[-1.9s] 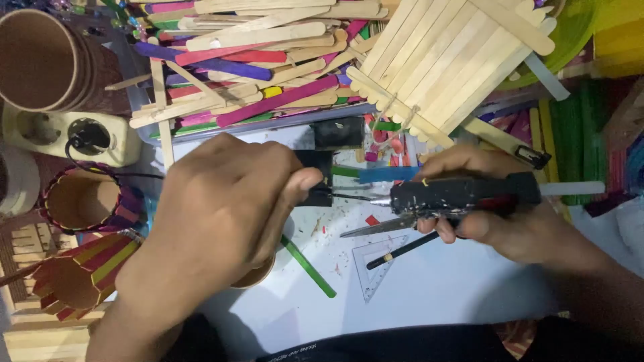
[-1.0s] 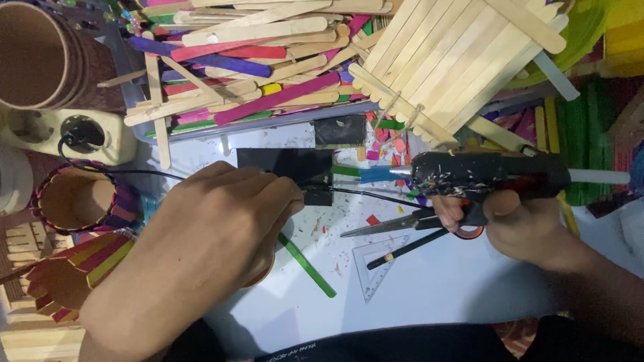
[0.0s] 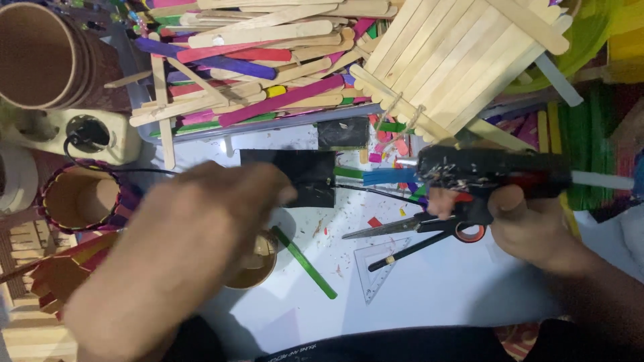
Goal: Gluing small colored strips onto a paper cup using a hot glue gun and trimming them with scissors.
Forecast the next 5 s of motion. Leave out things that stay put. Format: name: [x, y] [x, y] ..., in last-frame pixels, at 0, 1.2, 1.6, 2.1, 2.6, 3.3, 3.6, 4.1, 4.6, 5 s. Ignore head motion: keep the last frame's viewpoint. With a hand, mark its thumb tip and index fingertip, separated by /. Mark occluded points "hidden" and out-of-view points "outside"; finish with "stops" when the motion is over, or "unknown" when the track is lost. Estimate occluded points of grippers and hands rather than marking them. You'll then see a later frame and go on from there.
black hot glue gun: [488, 174] [498, 182] [466, 193] [461, 197] [460, 201] [409, 225] [410, 232] [412, 233] [402, 227] [408, 228]
left hand: [237, 240]/[280, 197] [271, 193]/[271, 194] [273, 192]/[270, 188] [271, 190]/[271, 182] [296, 211]/[259, 228] [391, 249]/[371, 224] [394, 254]/[379, 226] [399, 248]/[379, 224] [388, 245]/[387, 208] [386, 237]/[377, 219]
right hand: [508, 198]/[447, 207] [529, 201]/[465, 228] [487, 223]/[433, 179] [489, 194]/[442, 197] [485, 214]/[428, 190] [405, 232]/[404, 205] [411, 243]/[409, 215] [408, 247]/[409, 222] [441, 229]/[470, 156] [410, 255]/[451, 171]

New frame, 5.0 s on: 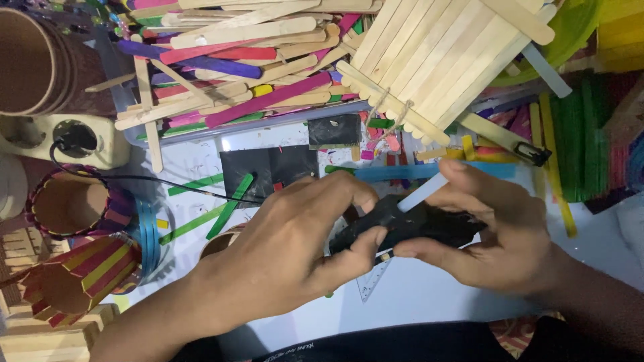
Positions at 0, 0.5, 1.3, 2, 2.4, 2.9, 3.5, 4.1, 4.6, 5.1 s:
black hot glue gun: [402, 224] [406, 230] [404, 225] [401, 225] [417, 215] [380, 254] [373, 195] [387, 176] stops
small red stick piece: [278, 187] [278, 187] [278, 187] hidden hidden hidden [283, 177] hidden hidden [360, 251]
large black sandpaper sheet: [269, 173] [269, 173] [269, 173] [269, 173] [269, 173] [269, 173] [276, 161] [275, 172] stops
left hand: [379, 234]/[370, 215] [388, 245]/[375, 219] [387, 241]/[375, 219] [385, 239]/[378, 218] [346, 210]/[336, 182] [305, 204]/[262, 215] [266, 198]/[271, 187] [275, 181]/[273, 182] [278, 185]/[269, 187] [360, 263]/[341, 257]
right hand: [406, 251]/[445, 165] [408, 255]/[454, 184] [409, 254]/[453, 188] [404, 245]/[454, 190] [430, 236]/[521, 158] [381, 277]/[377, 279] [377, 214]/[377, 218] [363, 247]/[360, 240] [364, 249]/[365, 246] [374, 257]/[369, 247]

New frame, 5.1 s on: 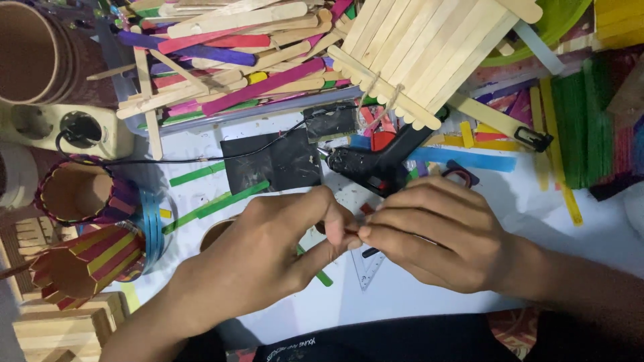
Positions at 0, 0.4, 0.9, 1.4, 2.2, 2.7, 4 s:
short red printed paper cup: [216, 235] [228, 240] [236, 243] [346, 203] [380, 208] [338, 201] [309, 192]
small red stick piece: [355, 232] [366, 226] [387, 223] [394, 239] [406, 266] [375, 279] hidden
left hand: [355, 243]/[335, 237] [322, 229]/[323, 216] [263, 257]/[240, 251] [317, 218]/[323, 205] [346, 238]/[365, 230] [348, 231]/[326, 207] [316, 231]/[307, 223]
right hand: [369, 238]/[363, 228] [367, 226]/[374, 225] [387, 225]/[397, 220] [403, 242]/[401, 232] [411, 269]/[408, 250] [381, 284]/[379, 259] [361, 283]/[361, 273]

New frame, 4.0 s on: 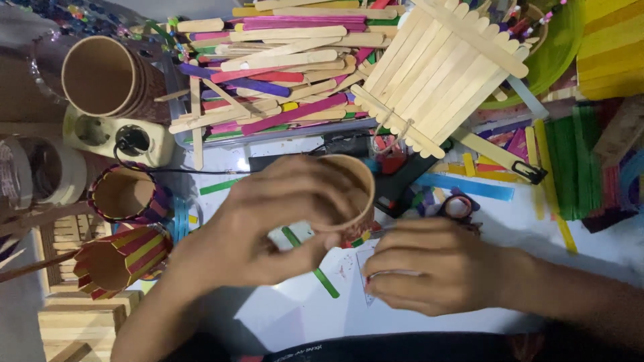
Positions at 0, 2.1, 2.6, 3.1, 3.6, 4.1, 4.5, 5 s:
short red printed paper cup: [342, 199] [246, 225] stops
short green strip: hidden hidden [434, 192] [400, 225] [403, 225] [393, 232] [341, 201] [327, 203]
right hand: [371, 290]/[372, 280] [444, 193]/[439, 199] [437, 206]/[434, 181] [410, 221]/[417, 203] [418, 222]/[431, 204] [399, 235]/[400, 217] [484, 224]/[478, 193] [529, 227]/[524, 201]

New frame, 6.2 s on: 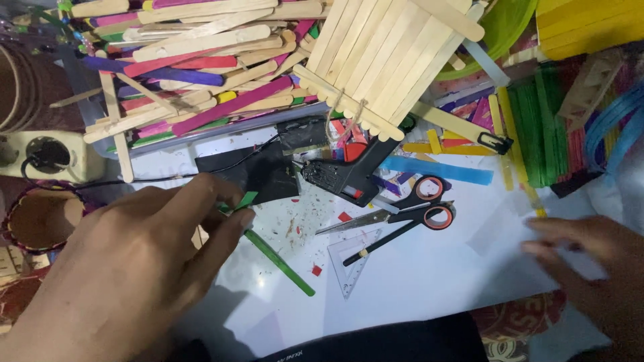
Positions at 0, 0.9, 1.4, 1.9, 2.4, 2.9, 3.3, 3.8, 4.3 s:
black hot glue gun: [348, 175] [348, 175] [348, 175] [348, 175] [342, 158] stops
short green strip: [245, 201] [279, 223] [290, 256] [279, 245] [292, 235] [323, 234] [312, 209] [305, 191] [307, 190]
black pencil with tape band: [380, 243] [380, 243] [380, 243] [380, 243] [380, 243] [399, 236] [401, 236] [404, 237] [411, 246]
left hand: [239, 224]/[226, 205] [266, 240]/[259, 224] [273, 272]/[277, 263] [262, 267]/[259, 250] [280, 253]/[273, 238] [322, 251]/[319, 237] [312, 222]/[310, 217] [310, 226]/[309, 169] [307, 222]/[306, 189]
right hand: [523, 241]/[527, 217] [396, 162]/[395, 158] [412, 180]/[405, 175] [396, 197]/[401, 185] [374, 177]/[384, 169] [339, 295]/[339, 286] [310, 290]/[318, 285] [325, 295]/[324, 288] [316, 331]/[325, 313]

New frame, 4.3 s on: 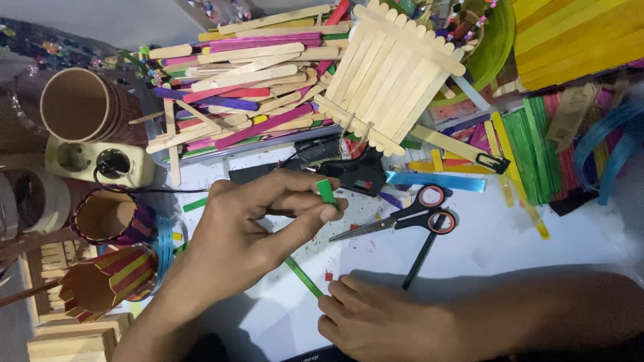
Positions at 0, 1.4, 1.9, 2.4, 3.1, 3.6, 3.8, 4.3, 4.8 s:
short green strip: [326, 192] [288, 199] [273, 212] [309, 240] [323, 233] [335, 228] [338, 228] [345, 225] hidden
large black sandpaper sheet: [262, 175] [262, 175] [280, 194] [306, 227] [305, 224] [305, 224] [305, 224] [305, 224] [300, 227]
black pencil with tape band: [420, 258] [412, 298] stops
left hand: [326, 217]/[326, 191] [283, 213]/[288, 200] [265, 223]/[271, 213] [303, 254]/[299, 248] [316, 247]/[307, 246] [339, 235]/[330, 230] [341, 238]/[334, 234] [328, 237]/[328, 230] [333, 284]/[336, 248]
right hand: [329, 336]/[338, 320] [377, 234]/[365, 228] [324, 246]/[302, 204] [353, 277]/[338, 232] [369, 262]/[356, 227] [347, 248]/[360, 242] [354, 252]/[355, 226] [350, 230]/[351, 218] [342, 223]/[329, 229]

